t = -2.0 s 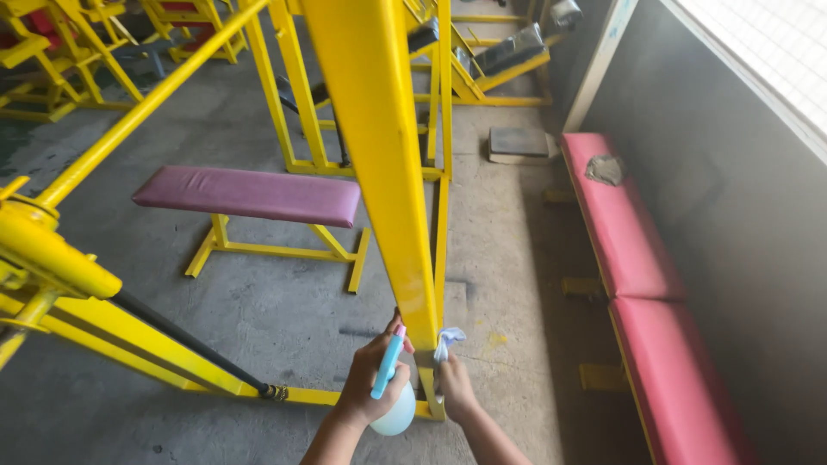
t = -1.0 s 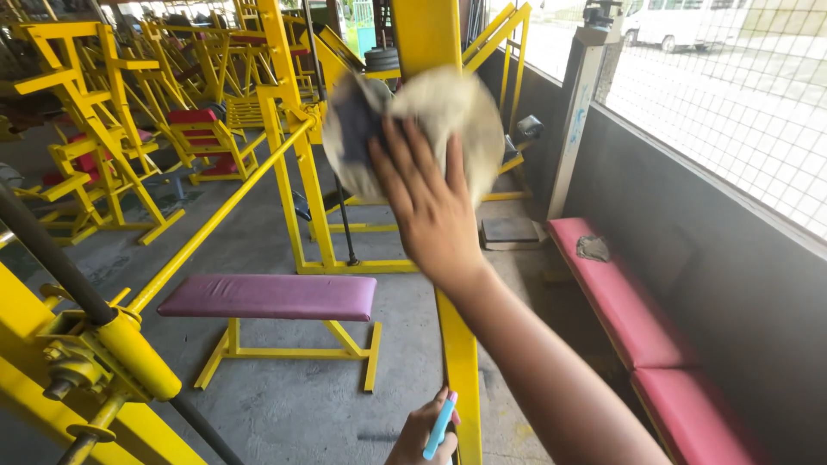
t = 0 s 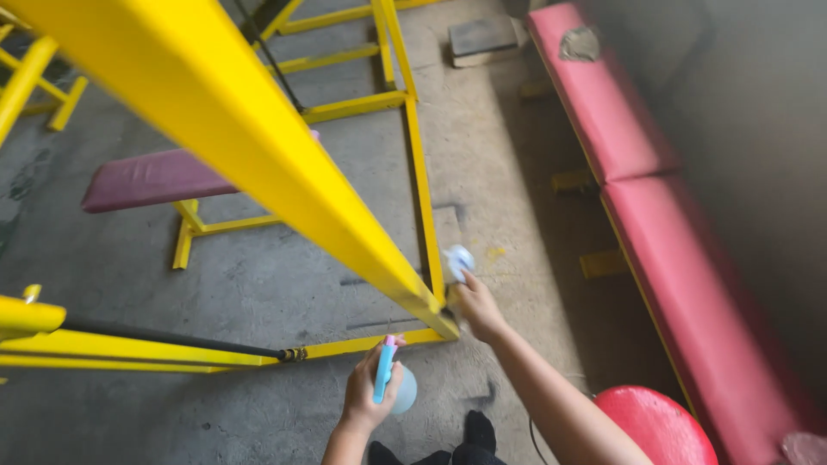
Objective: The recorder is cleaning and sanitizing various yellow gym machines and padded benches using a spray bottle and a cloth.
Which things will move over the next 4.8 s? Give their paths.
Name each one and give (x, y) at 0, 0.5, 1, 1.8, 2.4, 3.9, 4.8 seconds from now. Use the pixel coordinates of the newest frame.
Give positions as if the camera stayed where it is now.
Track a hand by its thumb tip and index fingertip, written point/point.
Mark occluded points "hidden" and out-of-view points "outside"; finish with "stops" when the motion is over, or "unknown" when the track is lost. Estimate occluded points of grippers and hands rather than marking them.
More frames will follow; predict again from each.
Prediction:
spray bottle with blue and pink nozzle: (393, 381) (397, 370) (403, 381) (359, 429) (230, 446) (17, 259) (13, 187)
white and purple cleaning cloth: (457, 267) (415, 284) (435, 305) (394, 357) (216, 359) outside outside
left hand: (397, 363)/(399, 341) (401, 359)/(401, 337) (408, 370)/(407, 351) (365, 403)/(351, 371) (230, 406)/(231, 388) (11, 244)/outside (9, 181)/outside
right hand: (455, 285)/(447, 271) (420, 321)/(413, 281) (429, 318)/(422, 309) (415, 351)/(398, 338) (232, 343)/(219, 355) outside outside

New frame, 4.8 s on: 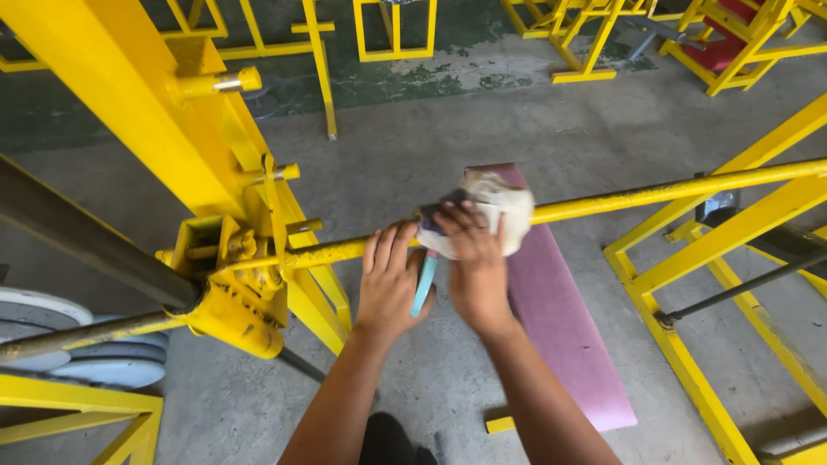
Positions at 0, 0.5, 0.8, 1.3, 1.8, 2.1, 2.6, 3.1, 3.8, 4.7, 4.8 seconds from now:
spray bottle with blue and pink nozzle: (421, 289) (424, 286) (420, 298) (406, 296) (416, 294) (426, 291) (556, 277) (630, 255) (614, 262) (610, 252) (610, 255)
white and purple cleaning cloth: (481, 216) (635, 185) (579, 201) (514, 210) (503, 212) (490, 204) (632, 186) outside (671, 190) (674, 183) (675, 184)
left hand: (427, 282)/(420, 253) (430, 275)/(424, 251) (429, 280)/(423, 257) (418, 280)/(412, 259) (427, 279)/(417, 255) (439, 277)/(427, 248) (567, 264)/(553, 249) (644, 236)/(635, 213) (628, 241)/(623, 217) (621, 226)/(620, 208) (620, 231)/(617, 212)
right hand: (466, 250)/(444, 213) (636, 213)/(625, 178) (557, 233)/(551, 191) (528, 247)/(509, 208) (478, 248)/(465, 205) (484, 241)/(465, 203) (633, 213)/(619, 181) (813, 187)/(818, 147) (662, 232)/(665, 189) (639, 209)/(647, 173) (637, 209)/(645, 175)

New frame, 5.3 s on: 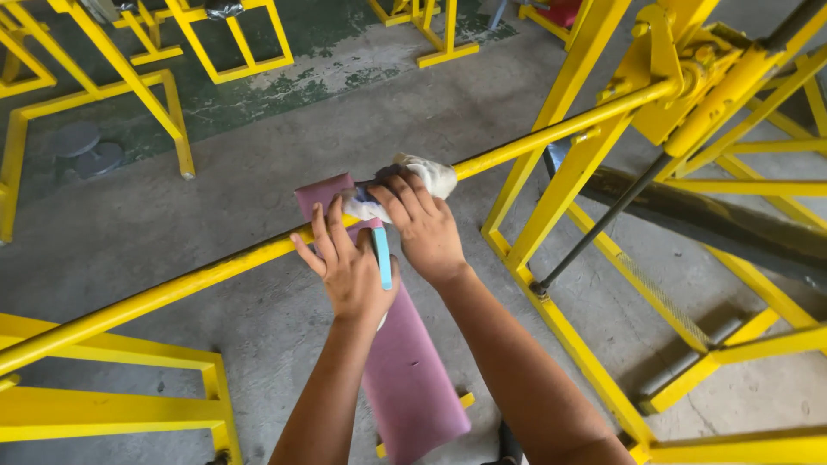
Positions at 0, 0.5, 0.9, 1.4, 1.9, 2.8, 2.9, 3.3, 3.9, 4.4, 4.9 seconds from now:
spray bottle with blue and pink nozzle: (384, 271) (543, 211) (547, 207) (551, 213) (551, 239) (622, 170) (632, 166) (628, 167) (629, 165) (627, 165) (622, 163)
white and purple cleaning cloth: (404, 186) (617, 116) (663, 95) (553, 220) (623, 206) (681, 84) (684, 80) (672, 34) outside (700, 28) outside
left hand: (382, 255)/(373, 238) (547, 199)/(532, 191) (550, 193)/(536, 180) (557, 199)/(541, 190) (567, 207)/(549, 193) (646, 135)/(634, 129) (652, 131)/(648, 123) (651, 137)/(647, 130) (653, 130)/(651, 125) (653, 131)/(649, 127) (646, 132)/(643, 128)
right hand: (397, 213)/(377, 182) (615, 140)/(607, 111) (650, 129)/(652, 96) (571, 229)/(552, 199) (641, 203)/(628, 188) (671, 120)/(660, 104) (685, 111)/(670, 91) (660, 72)/(655, 36) outside (705, 47)/(698, 31) outside

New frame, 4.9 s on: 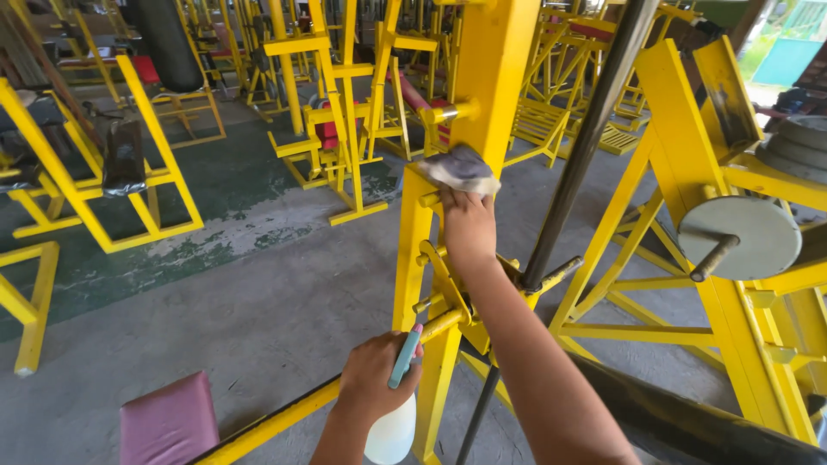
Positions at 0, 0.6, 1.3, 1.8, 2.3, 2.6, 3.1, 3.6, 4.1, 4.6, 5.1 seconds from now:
spray bottle with blue and pink nozzle: (394, 403) (397, 392) (397, 401) (400, 391) (401, 397) (407, 444) outside outside outside outside outside
white and purple cleaning cloth: (457, 172) (553, 87) (467, 232) (415, 216) (446, 248) (455, 367) outside outside outside outside outside
left hand: (416, 361)/(415, 353) (414, 355)/(414, 349) (417, 361)/(418, 350) (416, 361)/(420, 334) (417, 363)/(417, 347) (430, 407)/(429, 379) outside outside outside outside outside
right hand: (454, 211)/(446, 182) (519, 144)/(542, 96) (460, 256)/(468, 229) (422, 234)/(410, 212) (453, 288)/(447, 255) (464, 390)/(457, 363) outside outside outside unknown

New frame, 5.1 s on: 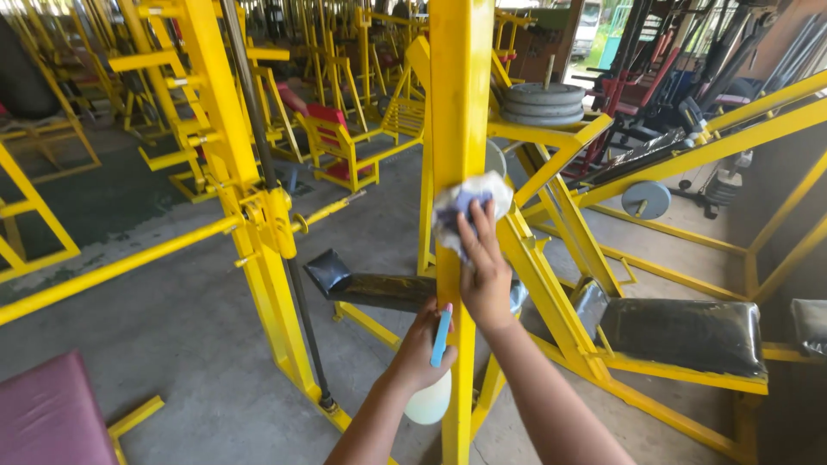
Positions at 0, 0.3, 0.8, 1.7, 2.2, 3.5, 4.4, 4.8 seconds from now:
spray bottle with blue and pink nozzle: (430, 375) (429, 370) (425, 369) (440, 375) (463, 382) outside outside outside
white and purple cleaning cloth: (472, 209) outside (459, 206) (487, 101) (480, 317) (468, 403) (463, 418) (446, 446)
left hand: (450, 345)/(449, 319) (447, 345)/(445, 326) (442, 343)/(439, 329) (451, 346)/(446, 334) (463, 347)/(456, 331) outside/(456, 436) outside/(468, 458) outside
right hand: (476, 262)/(458, 217) (463, 56)/outside (468, 266)/(443, 218) (479, 139)/(494, 85) (493, 355)/(485, 314) (487, 430)/(464, 414) (474, 432)/(460, 419) (468, 430)/(449, 425)

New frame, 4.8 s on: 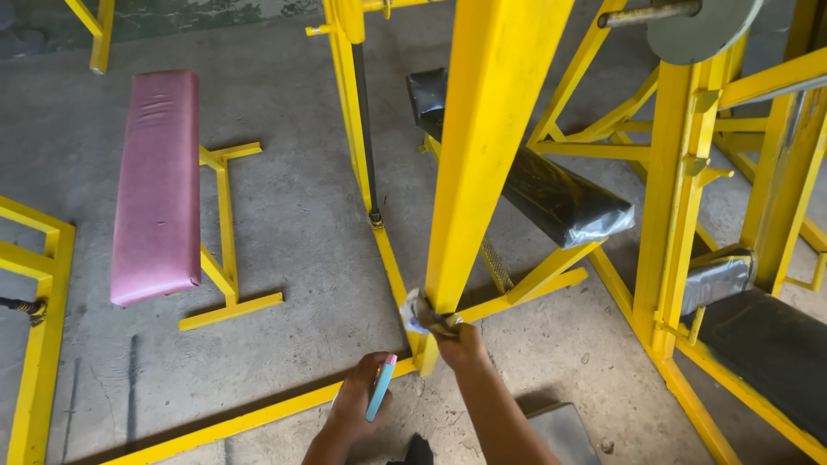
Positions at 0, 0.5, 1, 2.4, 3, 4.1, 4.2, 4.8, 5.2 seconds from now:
spray bottle with blue and pink nozzle: (377, 391) (364, 396) (346, 431) (380, 380) (383, 381) (399, 370) (401, 364) (431, 351) (453, 343)
white and purple cleaning cloth: (426, 315) (471, 215) (425, 371) (424, 313) (439, 353) (451, 245) (480, 217) (458, 218) (450, 303)
left hand: (387, 389)/(386, 353) (386, 380)/(396, 349) (364, 419)/(369, 404) (391, 374)/(381, 352) (398, 381)/(388, 360) (415, 369)/(406, 335) (414, 361)/(406, 331) (441, 346)/(435, 318) (462, 342)/(459, 322)
right hand: (454, 314)/(440, 301) (499, 257)/(486, 236) (433, 389)/(436, 353) (429, 340)/(420, 320) (453, 371)/(440, 360) (470, 276)/(446, 258) (495, 248)/(462, 231) (471, 258)/(469, 228) (460, 321)/(455, 307)

